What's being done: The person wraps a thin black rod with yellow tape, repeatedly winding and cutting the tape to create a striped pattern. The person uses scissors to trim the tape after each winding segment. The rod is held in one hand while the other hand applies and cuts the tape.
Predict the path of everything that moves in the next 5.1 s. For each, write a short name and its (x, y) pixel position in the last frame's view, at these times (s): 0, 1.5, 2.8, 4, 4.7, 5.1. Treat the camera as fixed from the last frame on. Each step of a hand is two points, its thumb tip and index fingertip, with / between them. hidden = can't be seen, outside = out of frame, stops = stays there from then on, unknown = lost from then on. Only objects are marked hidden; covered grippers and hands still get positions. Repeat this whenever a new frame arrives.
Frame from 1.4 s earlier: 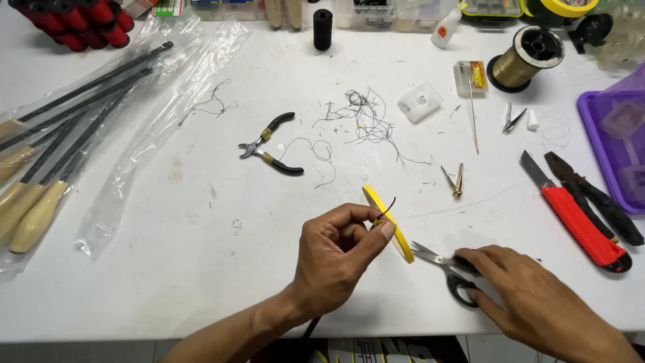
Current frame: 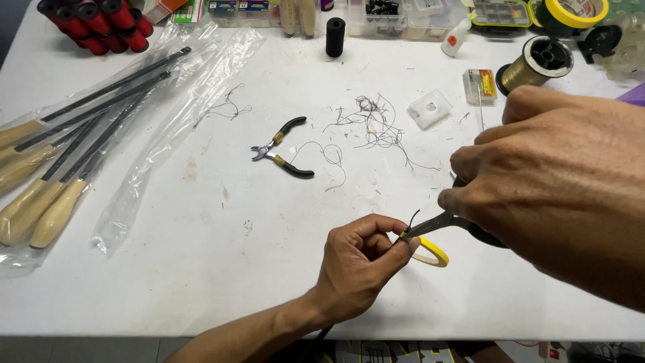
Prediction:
thin black rod: (399, 240) (398, 226) (398, 247) (403, 215) (404, 215) (410, 206)
thin yellow tape roll: (421, 248) (463, 198) (456, 184) (449, 225) (438, 228) (438, 228)
black-handled scissors: (456, 218) (508, 262) stops
left hand: (413, 240)/(406, 240) (403, 236)/(391, 194) (392, 217)/(408, 225) (401, 229)/(407, 210) stops
right hand: (492, 199)/(505, 223) (440, 224)/(462, 216) (426, 214)/(472, 198) (486, 236)/(464, 235) (471, 237)/(449, 237) (469, 238)/(447, 238)

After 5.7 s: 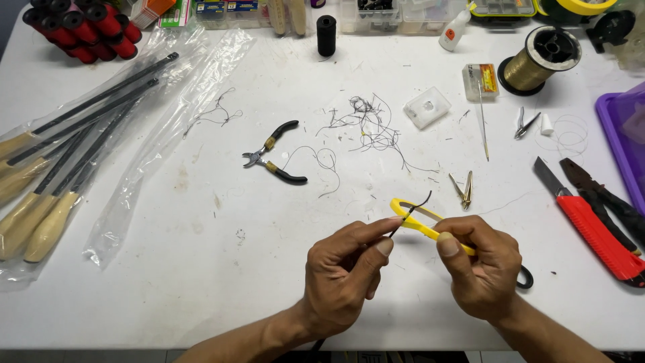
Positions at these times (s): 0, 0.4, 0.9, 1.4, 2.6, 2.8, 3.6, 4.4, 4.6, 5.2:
thin black rod: (394, 231) (400, 242) (403, 240) (407, 245) (412, 254) (411, 252) (371, 240) (367, 244) (371, 250) (380, 252)
thin yellow tape roll: (433, 227) (434, 225) (434, 226) (432, 228) (431, 230) (427, 229) (392, 224) (387, 250) (390, 245) (394, 250)
black-handled scissors: (501, 274) (501, 274) (501, 274) (501, 274) (501, 274) (501, 274) (501, 274) (480, 278) (516, 265) (452, 234)
left hand: (384, 245)/(396, 221) (392, 252)/(402, 227) (395, 251)/(397, 249) (394, 251)/(408, 260) (402, 259)/(417, 264) (400, 257)/(417, 262) (388, 238)/(384, 239) (385, 243)/(382, 244) (389, 249)/(387, 247) (397, 253)/(393, 251)
right hand: (446, 239)/(437, 237) (429, 240)/(441, 257) (429, 238)/(441, 258) (430, 242)/(434, 259) (428, 246)/(425, 261) (424, 243)/(428, 262) (414, 244)/(401, 254) (508, 311)/(490, 262) (556, 287)/(521, 240) (500, 239)/(452, 212)

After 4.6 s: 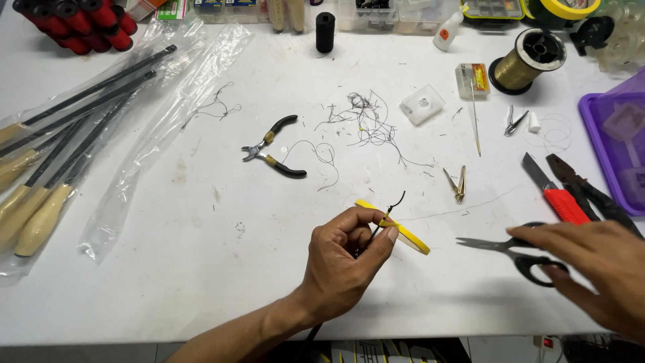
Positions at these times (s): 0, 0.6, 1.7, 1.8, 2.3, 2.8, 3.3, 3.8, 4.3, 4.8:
thin black rod: (375, 233) (384, 235) (376, 228) (378, 227) (382, 222) (397, 222) (410, 223) (401, 248) (430, 238) (441, 240)
thin yellow tape roll: (394, 227) (398, 232) (396, 227) (398, 227) (490, 199) (483, 199) stops
black-handled scissors: (509, 249) (456, 213) (472, 264) stops
left hand: (393, 232)/(390, 231) (401, 235)/(396, 234) (400, 228)/(397, 229) (400, 229)/(398, 232) (385, 233)/(381, 194) (398, 232)/(387, 230) (409, 235)/(404, 236) (393, 219)/(406, 237) (412, 240)/(412, 251) (428, 260)/(429, 258)
right hand: (545, 270)/(513, 226) (497, 221)/(452, 197) (458, 263)/(451, 219) (439, 256)/(420, 217) (472, 231)/(478, 221) (440, 222)/(420, 216) (421, 217)/(393, 210) (438, 206)/(437, 206) (536, 142)/(531, 149) (523, 175)/(513, 173)

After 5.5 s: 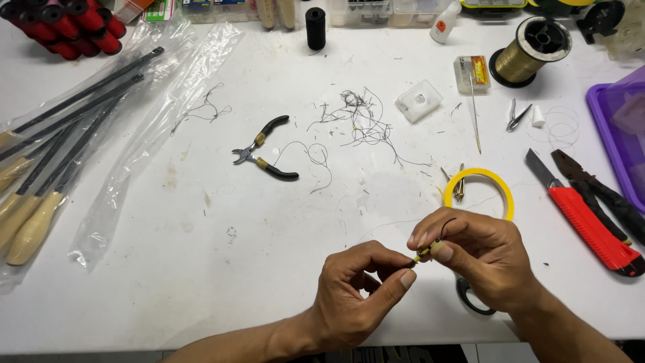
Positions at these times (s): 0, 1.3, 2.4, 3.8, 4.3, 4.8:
thin black rod: (413, 263) (413, 265) (406, 259) (394, 237) (383, 235) (380, 230)
thin yellow tape roll: (479, 202) (479, 202) (479, 202) (479, 202) (498, 184) (435, 236)
left hand: (409, 273)/(412, 266) (411, 273)/(414, 272) (407, 269)/(405, 261) (388, 254)/(388, 248) (383, 248)/(383, 236) (378, 242)/(373, 214)
right hand: (438, 247)/(427, 246) (437, 249)/(426, 248) (447, 251)/(422, 232) (459, 201)/(470, 200) (475, 208)/(496, 207) (466, 260)/(465, 265)

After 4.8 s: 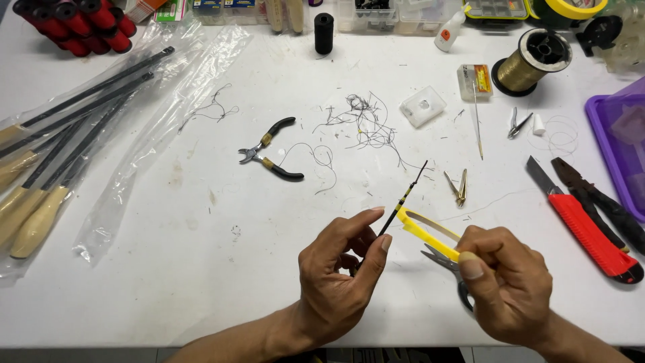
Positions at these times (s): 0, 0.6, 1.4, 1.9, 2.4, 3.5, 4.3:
thin black rod: (386, 227) (395, 218) (402, 244) (396, 238) (409, 245) (413, 251) (422, 252)
thin yellow tape roll: (438, 236) (436, 235) (438, 220) (440, 221) (436, 222) (434, 226) (420, 227)
left hand: (384, 239)/(380, 211) (385, 242)/(388, 218) (391, 255)/(405, 231) (401, 250)/(393, 241) (399, 251)/(418, 258) (403, 255)/(414, 274) (417, 260)/(422, 272)
right hand: (470, 259)/(468, 264) (454, 253)/(455, 255) (433, 234)/(435, 253) (433, 239)/(439, 258) (431, 241)/(432, 257) (436, 247)/(441, 269) (431, 246)/(424, 243)

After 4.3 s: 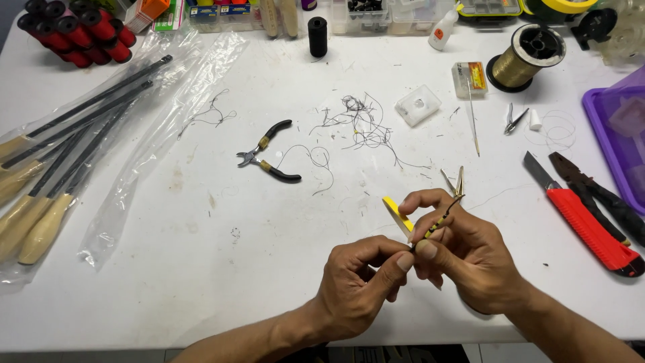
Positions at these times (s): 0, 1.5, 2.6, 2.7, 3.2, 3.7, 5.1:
thin black rod: (413, 249) (436, 250) (414, 269) (414, 270) (411, 259) (400, 242) (365, 254)
thin yellow tape roll: (408, 224) (511, 174) (421, 262) (421, 262) (433, 245) (405, 242) (400, 253)
left hand: (408, 256)/(414, 268) (418, 276)/(417, 273) (411, 281)/(412, 273) (411, 280)/(413, 274) (397, 276)/(406, 271) (397, 255)/(403, 259) (389, 241)/(381, 245)
right hand: (423, 243)/(416, 240) (562, 168)/(546, 153) (433, 258)/(420, 254) (433, 259)/(420, 255) (444, 233)/(431, 229) (420, 248)/(404, 225) (410, 265)/(400, 232)

